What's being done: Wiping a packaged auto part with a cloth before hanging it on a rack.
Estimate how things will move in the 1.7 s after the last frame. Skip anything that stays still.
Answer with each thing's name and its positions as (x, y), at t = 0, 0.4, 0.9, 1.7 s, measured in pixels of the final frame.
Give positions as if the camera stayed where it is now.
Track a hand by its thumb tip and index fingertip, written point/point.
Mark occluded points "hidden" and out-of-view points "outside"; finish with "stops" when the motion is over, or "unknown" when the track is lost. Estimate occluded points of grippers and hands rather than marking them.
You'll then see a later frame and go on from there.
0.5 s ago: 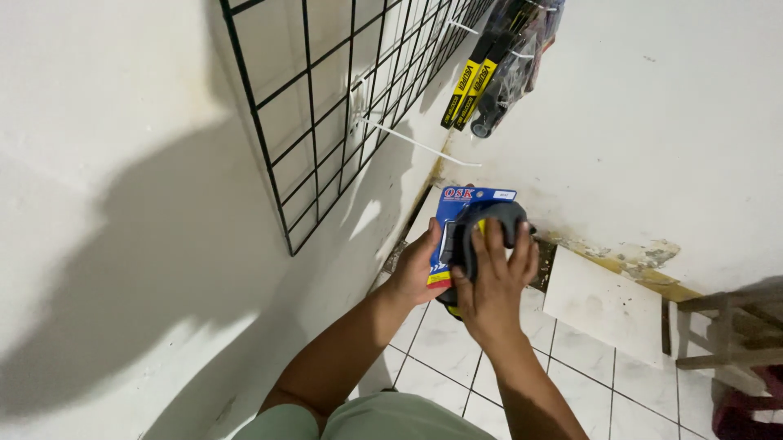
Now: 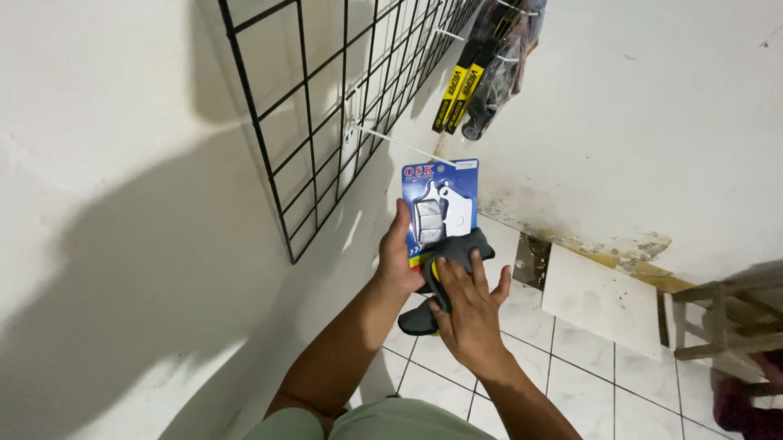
blue OSK brake pad package: (440, 210) (458, 244) (475, 240) (526, 223)
gray and yellow cloth: (443, 271) (473, 287) (466, 302) (472, 285)
left hand: (399, 205)/(437, 199) (437, 235)/(470, 235) (443, 220)/(480, 214) (490, 266)/(488, 217)
right hand: (432, 303)/(441, 261) (476, 258)/(496, 211) (484, 276)/(503, 242) (527, 251)/(523, 233)

